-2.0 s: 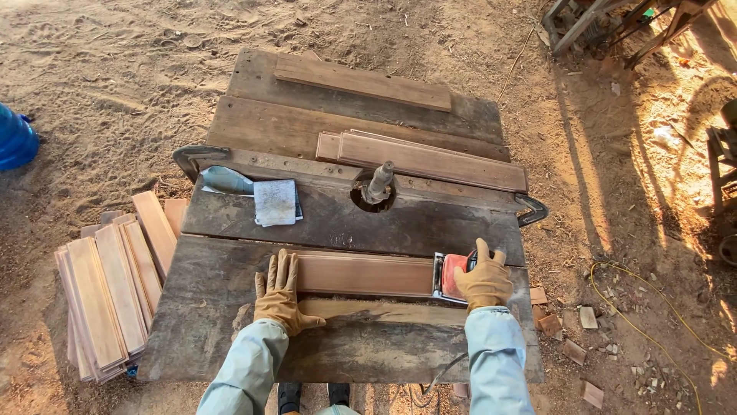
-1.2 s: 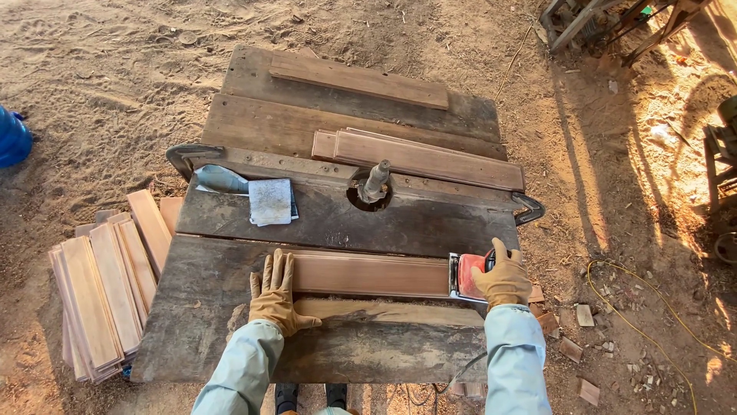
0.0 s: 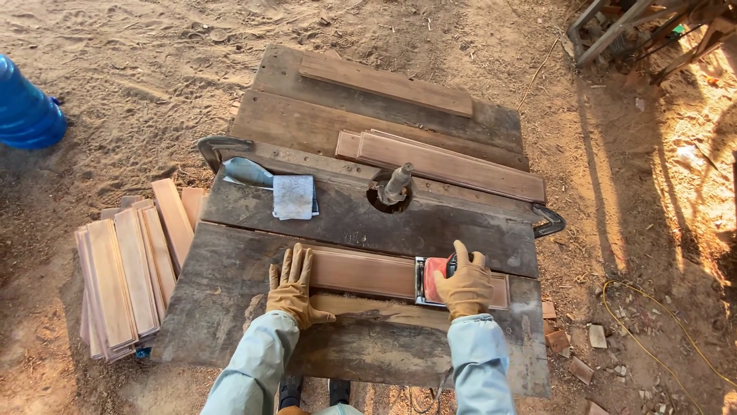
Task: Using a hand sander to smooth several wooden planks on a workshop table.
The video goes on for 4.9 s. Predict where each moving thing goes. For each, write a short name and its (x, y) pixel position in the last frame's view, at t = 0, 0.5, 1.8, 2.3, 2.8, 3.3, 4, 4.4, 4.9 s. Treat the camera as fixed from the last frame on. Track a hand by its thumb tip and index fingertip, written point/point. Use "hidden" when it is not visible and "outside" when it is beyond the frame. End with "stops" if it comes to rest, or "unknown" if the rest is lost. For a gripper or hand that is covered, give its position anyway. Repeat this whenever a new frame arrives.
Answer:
red electric hand sander: (436, 280) (395, 275) (337, 264) (369, 267) (400, 271) (433, 276) (475, 283) (482, 284) (459, 283)
right hand: (437, 274)/(458, 241) (394, 270)/(415, 234) (339, 256)/(354, 220) (369, 258)/(390, 224) (403, 262)/(426, 232) (436, 270)/(461, 240) (477, 276)/(503, 247) (483, 277)/(508, 247) (462, 275)/(483, 245)

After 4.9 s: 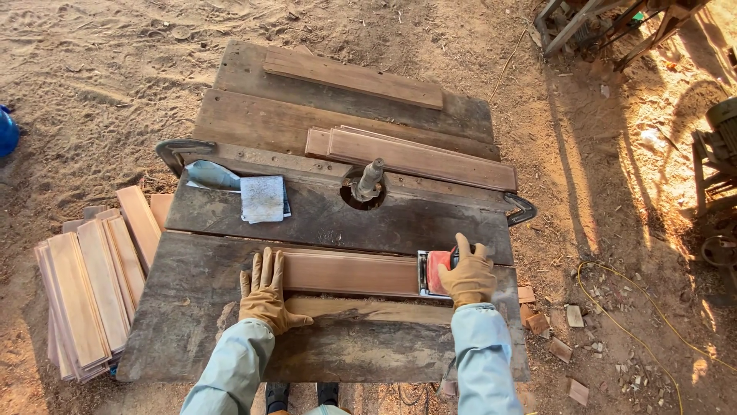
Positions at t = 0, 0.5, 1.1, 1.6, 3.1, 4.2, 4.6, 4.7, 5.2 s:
red electric hand sander: (439, 273) (393, 269) (350, 267) (312, 268) (359, 267) (463, 284) (469, 282) (465, 282) (428, 274)
left hand: (312, 325)/(277, 251) (314, 324)/(278, 251) (314, 323)/(278, 251) (304, 323)/(256, 255) (337, 318)/(307, 249) (389, 330)/(379, 253) (381, 340)/(380, 257) (381, 339)/(380, 256) (360, 336)/(345, 253)
right hand: (441, 266)/(460, 234) (394, 264)/(411, 228) (349, 261)/(364, 223) (310, 260)/(325, 221) (359, 260)/(378, 225) (465, 278)/(486, 248) (472, 274)/(492, 247) (468, 273)/(488, 245) (429, 269)/(447, 236)

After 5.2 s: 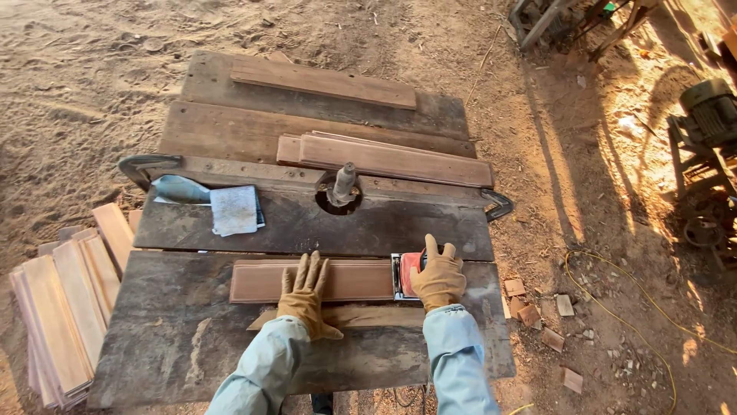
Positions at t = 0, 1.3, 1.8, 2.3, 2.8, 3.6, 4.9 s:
red electric hand sander: (411, 274) (433, 274) (459, 276) (416, 276) (362, 275) (400, 272) (416, 277)
left hand: (344, 342)/(326, 259) (333, 341)/(318, 264) (332, 341)/(316, 264) (333, 341)/(316, 264) (335, 342)/(317, 263) (335, 343)/(318, 264) (331, 343)/(310, 264)
right hand: (412, 269)/(429, 235) (435, 265)/(455, 236) (462, 268)/(482, 239) (418, 269)/(433, 235) (364, 269)/(377, 232) (401, 268)/(420, 233) (417, 271)/(435, 237)

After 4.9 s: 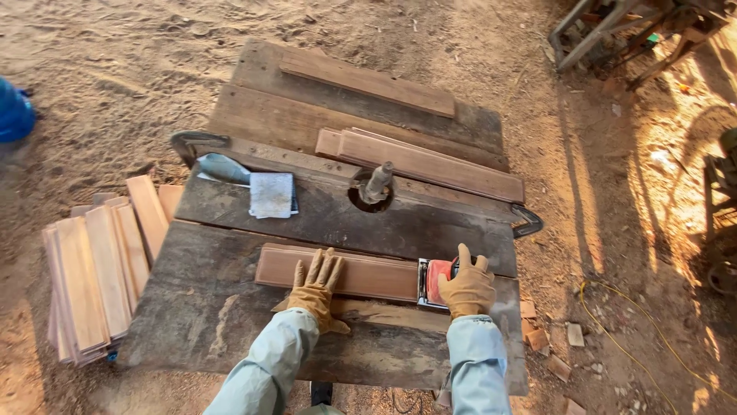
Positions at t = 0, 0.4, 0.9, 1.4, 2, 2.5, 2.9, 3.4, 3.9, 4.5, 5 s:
red electric hand sander: (439, 282) (377, 276) (391, 293) (477, 375) (533, 392) outside (533, 392) (473, 321) (445, 288) (388, 280) (404, 272)
reddish wooden plank: (368, 277) (366, 276) (366, 275) (374, 282) (387, 239) (372, 283) (379, 286) (379, 285) (378, 283) stops
left hand: (350, 336)/(337, 257) (341, 323)/(331, 253) (350, 277)/(354, 245) (377, 297)/(367, 266) (399, 308)/(398, 304) (402, 288)/(402, 294) (384, 291)/(370, 262) (360, 294)/(347, 248) (337, 327)/(323, 248) (336, 322)/(320, 244) (336, 320)/(320, 243)
right hand: (440, 276)/(462, 245) (381, 270)/(400, 235) (393, 295)/(411, 255) (475, 380)/(513, 347) (532, 405)/(588, 384) outside (533, 405)/(588, 379) (474, 327)/(511, 293) (447, 284)/(471, 251) (393, 269)/(413, 242) (408, 264)/(430, 235)

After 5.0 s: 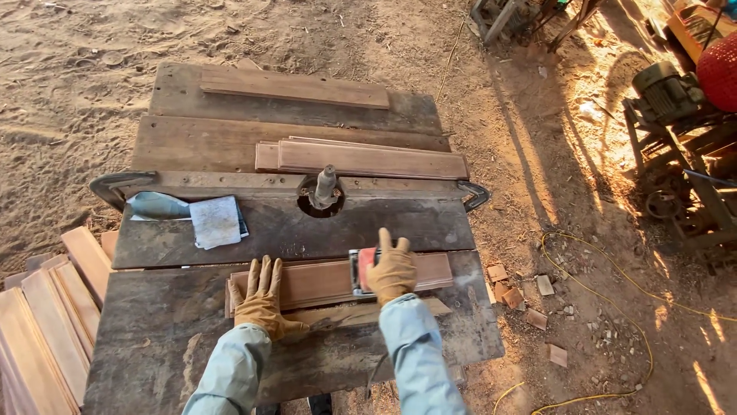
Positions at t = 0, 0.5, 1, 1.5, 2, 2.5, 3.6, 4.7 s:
red electric hand sander: (367, 270) (443, 265) (451, 266) (421, 268) (372, 273) (321, 281) (419, 268) (386, 272)
left hand: (308, 332)/(278, 260) (308, 333)/(279, 261) (307, 334)/(278, 261) (309, 334)/(277, 262) (311, 334)/(278, 260) (311, 336)/(277, 261) (312, 334)/(280, 261) (305, 336)/(262, 269)
right hand: (370, 261)/(385, 229) (444, 259)/(462, 228) (453, 257)/(472, 228) (422, 260)/(440, 228) (371, 266)/(386, 230) (320, 271)/(333, 235) (421, 259)/(440, 230) (385, 264)/(401, 228)

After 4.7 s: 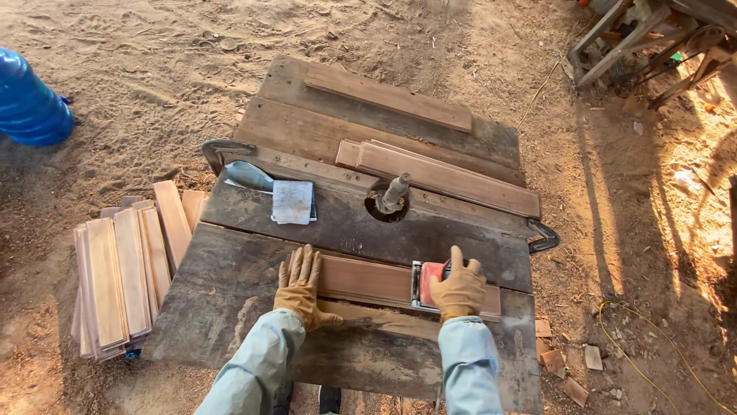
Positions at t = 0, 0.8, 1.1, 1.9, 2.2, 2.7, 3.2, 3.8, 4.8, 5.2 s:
red electric hand sander: (432, 285) (340, 271) (372, 273) (484, 290) (495, 293) (490, 290) (415, 281) (339, 273) (466, 286) (484, 289)
left hand: (343, 325)/(318, 251) (332, 316)/(309, 258) (328, 315)/(306, 258) unknown
right hand: (433, 277)/(457, 246) (340, 261)/(358, 229) (375, 267)/(394, 233) (488, 281)/(512, 256) (501, 283)/(524, 260) (493, 282)/(517, 256) (414, 273)/(435, 242) (338, 264)/(357, 231) (472, 277)/(495, 251) (489, 281)/(513, 255)

